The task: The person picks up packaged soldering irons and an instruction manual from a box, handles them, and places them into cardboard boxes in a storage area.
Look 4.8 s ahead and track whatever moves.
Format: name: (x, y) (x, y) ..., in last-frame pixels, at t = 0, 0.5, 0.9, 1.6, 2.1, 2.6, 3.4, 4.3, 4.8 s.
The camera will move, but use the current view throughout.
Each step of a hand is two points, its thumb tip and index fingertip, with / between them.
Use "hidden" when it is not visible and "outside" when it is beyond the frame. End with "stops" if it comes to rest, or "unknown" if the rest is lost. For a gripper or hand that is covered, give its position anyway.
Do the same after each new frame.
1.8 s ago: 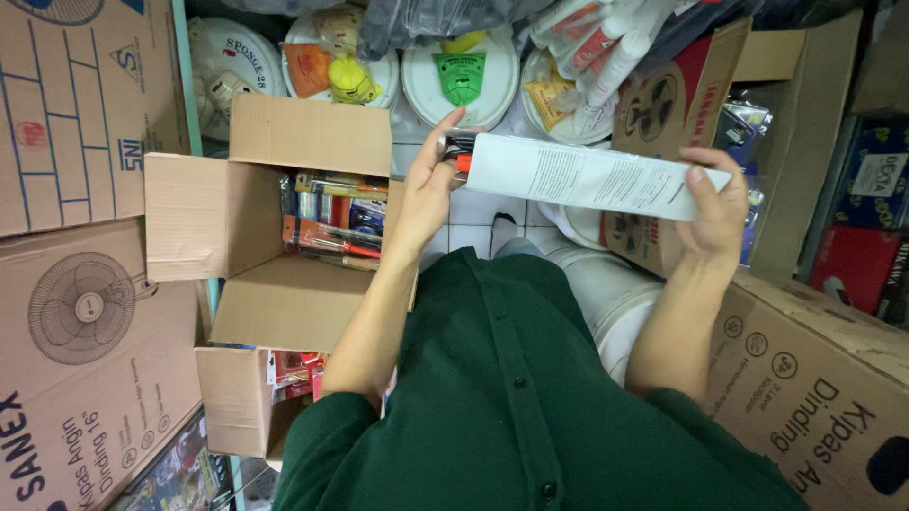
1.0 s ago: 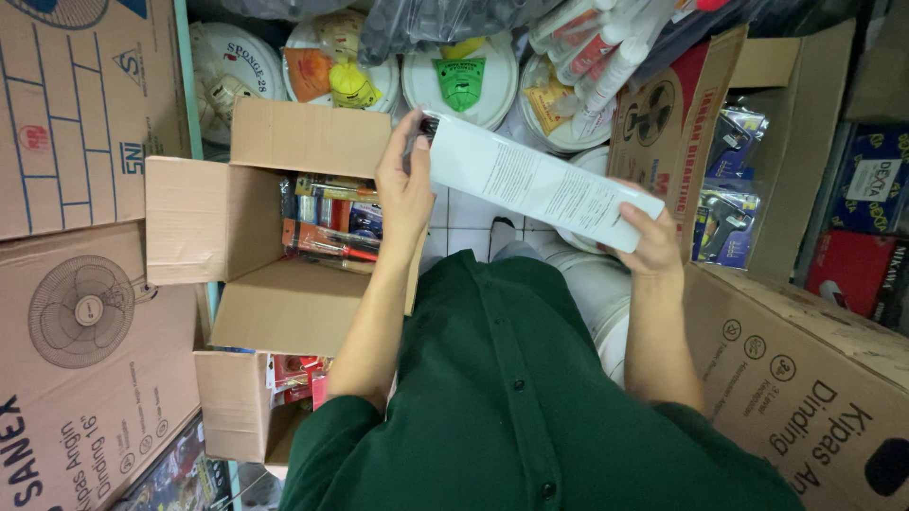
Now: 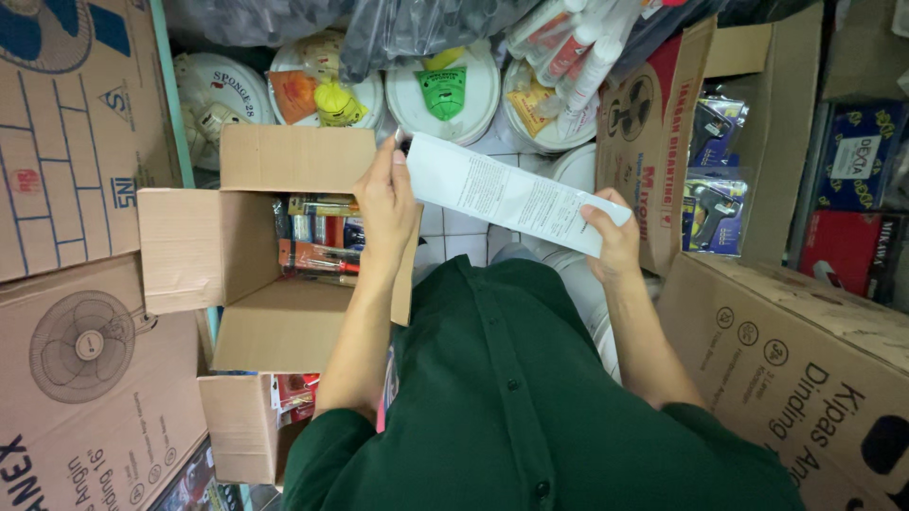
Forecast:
soldering iron in orange blister pack: (513, 194) (501, 195) (496, 197) (495, 193) (532, 181) (551, 142) (555, 153) (553, 178) (538, 181)
left hand: (397, 155)/(398, 136) (388, 147)/(388, 130) (387, 152)/(390, 138) (375, 152)/(376, 143) (472, 205)/(486, 214) (449, 212)/(481, 235) (450, 184)/(436, 163) (424, 180)/(447, 171) (423, 176)/(437, 169)
right hand: (587, 209)/(593, 207) (590, 228)/(574, 212) (569, 226)/(560, 212) (612, 205)/(575, 195) (556, 171)/(583, 126) (600, 91)/(653, 37) (617, 125)/(650, 98) (644, 174)/(634, 168) (624, 184)/(615, 172)

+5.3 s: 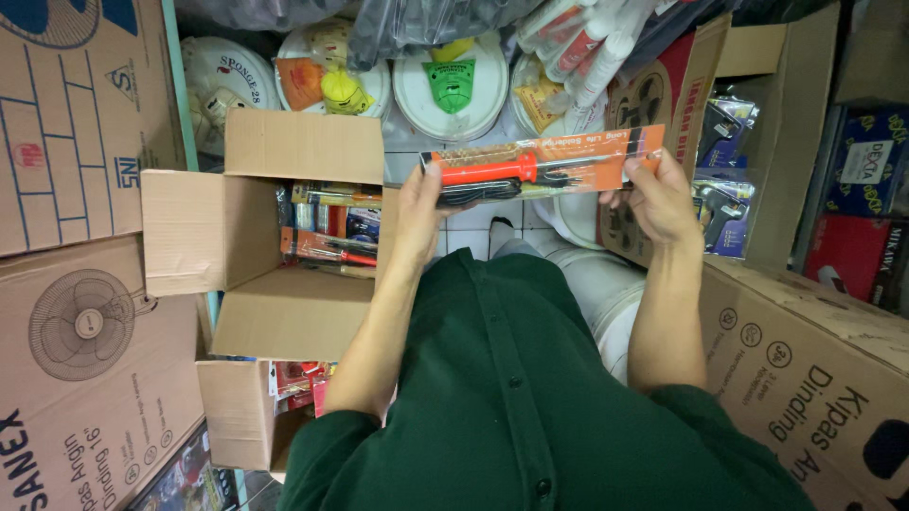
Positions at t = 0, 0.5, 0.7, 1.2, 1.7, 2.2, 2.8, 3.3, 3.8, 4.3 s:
soldering iron in orange blister pack: (541, 166) (539, 119) (558, 110) (557, 117) (557, 124) (536, 134) (498, 99) outside outside outside
left hand: (432, 164)/(454, 163) (429, 166)/(446, 158) (447, 176)/(462, 162) (522, 178)/(517, 144) (542, 188)/(526, 151) (527, 195)/(509, 161) (498, 160)/(479, 129) (539, 73)/(512, 45) (553, 21)/outside outside
right hand: (632, 162)/(626, 155) (598, 178)/(595, 111) (558, 134)/(573, 100) (554, 158)/(558, 119) (627, 78)/(623, 63) (596, 64)/(591, 80) (568, 99)/(541, 68) (514, 126)/(549, 61) (530, 65)/outside (521, 27)/outside

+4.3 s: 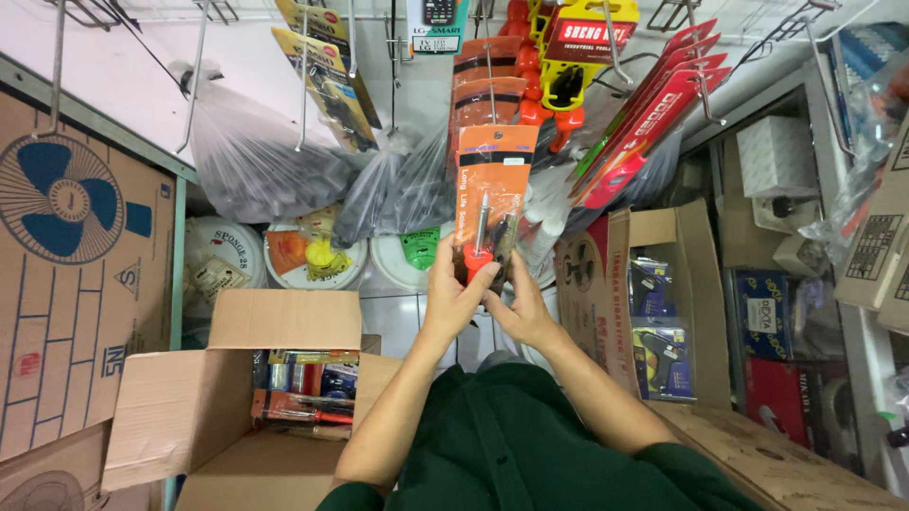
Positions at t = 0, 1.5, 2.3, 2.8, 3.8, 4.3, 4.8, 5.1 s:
soldering iron in orange blister pack: (490, 204) (473, 183) (474, 181) (472, 182) (472, 180) (474, 174) stops
left hand: (494, 265)/(473, 232) (468, 245)/(454, 224) (469, 248)/(454, 221) (468, 248)/(452, 223) (466, 248)/(456, 225) (463, 240)/(445, 207) (490, 309)/(464, 269) (450, 336)/(449, 314)
right hand: (483, 292)/(501, 241) (489, 202)/(497, 172) (484, 193)/(487, 180) (484, 193)/(485, 182) (490, 188)/(489, 174) (517, 194)/(520, 176) (497, 263)/(492, 240) (495, 389)/(478, 322)

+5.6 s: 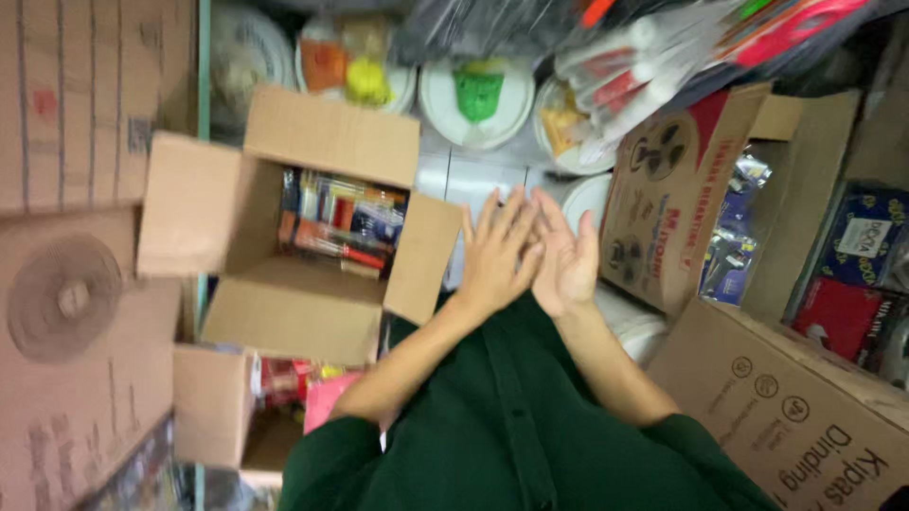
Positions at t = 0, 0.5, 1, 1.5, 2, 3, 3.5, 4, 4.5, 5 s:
soldering iron in orange blister pack: (334, 241) (334, 241) (334, 241) (334, 241) (318, 233) (296, 227) (393, 213) (522, 166) (527, 156) (539, 183)
left hand: (538, 244)/(531, 201) (422, 324)/(414, 304) (355, 312)/(337, 291) (267, 269)/(293, 261) (260, 259)/(291, 257) (254, 281)/(265, 269) (349, 274)/(362, 271) (497, 199)/(471, 156) (516, 172)/(511, 139) (530, 170)/(562, 184)
right hand: (589, 211)/(535, 189) (477, 269)/(463, 260) (384, 265)/(375, 258) (293, 223)/(307, 215) (325, 244)/(337, 226) (289, 285)/(290, 264) (396, 284)/(394, 258) (535, 201)/(490, 191) (591, 216)/(535, 203) (593, 240)/(586, 201)

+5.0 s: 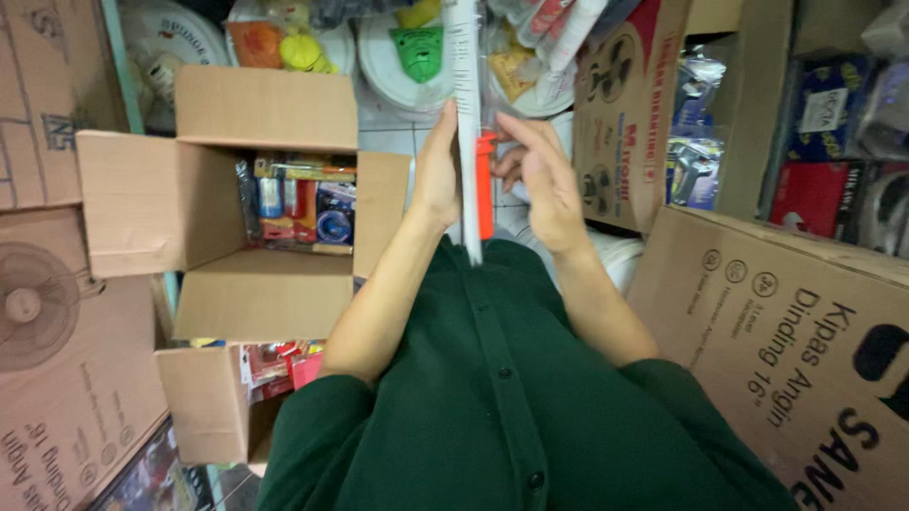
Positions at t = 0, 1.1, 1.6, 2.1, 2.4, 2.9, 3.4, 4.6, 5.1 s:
soldering iron in orange blister pack: (470, 121) (462, 119) (483, 123) (494, 126) (486, 131) (491, 133) (447, 111) (483, 110) (499, 126)
left hand: (448, 103)/(486, 111) (464, 121)/(546, 106) (450, 118)/(533, 127) (443, 154)/(501, 136) (438, 150)/(497, 141) (441, 143)/(501, 138) (406, 101)/(470, 94) (383, 60)/(381, 52) (381, 89)/(396, 101)
right hand: (521, 156)/(506, 118) (536, 152)/(536, 119) (511, 137)/(511, 96) (577, 2)/(547, 10) (552, 1)/(534, 13) unknown

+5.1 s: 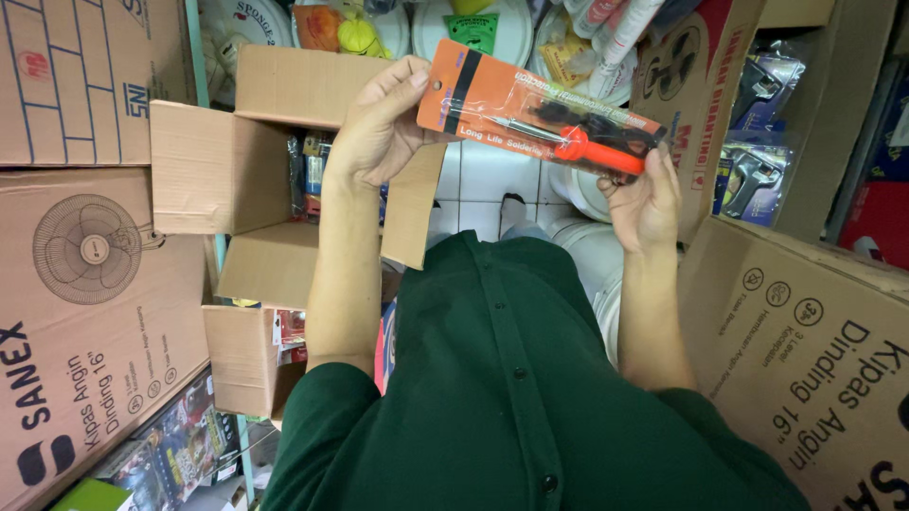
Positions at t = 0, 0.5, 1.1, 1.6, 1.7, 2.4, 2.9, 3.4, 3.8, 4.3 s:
soldering iron in orange blister pack: (540, 116) (538, 121) (541, 121) (540, 118) (540, 119) (550, 125) (562, 130) (550, 142) (543, 142) (510, 112)
left hand: (419, 70)/(433, 84) (429, 92)/(445, 96) (430, 95)/(441, 101) (429, 98)/(440, 100) (429, 98)/(439, 101) (433, 108)/(440, 109) (435, 123)/(434, 123) (430, 137)/(428, 139) (431, 135)/(422, 142) (363, 91)/(413, 31)
right hand: (658, 153)/(643, 132) (652, 146)/(629, 128) (655, 146)/(633, 131) (654, 144)/(632, 124) (655, 144)/(632, 123) (664, 144)/(652, 128) (682, 138)/(678, 120) (671, 148)/(657, 125) (668, 140)/(643, 126) (617, 141)/(578, 127)

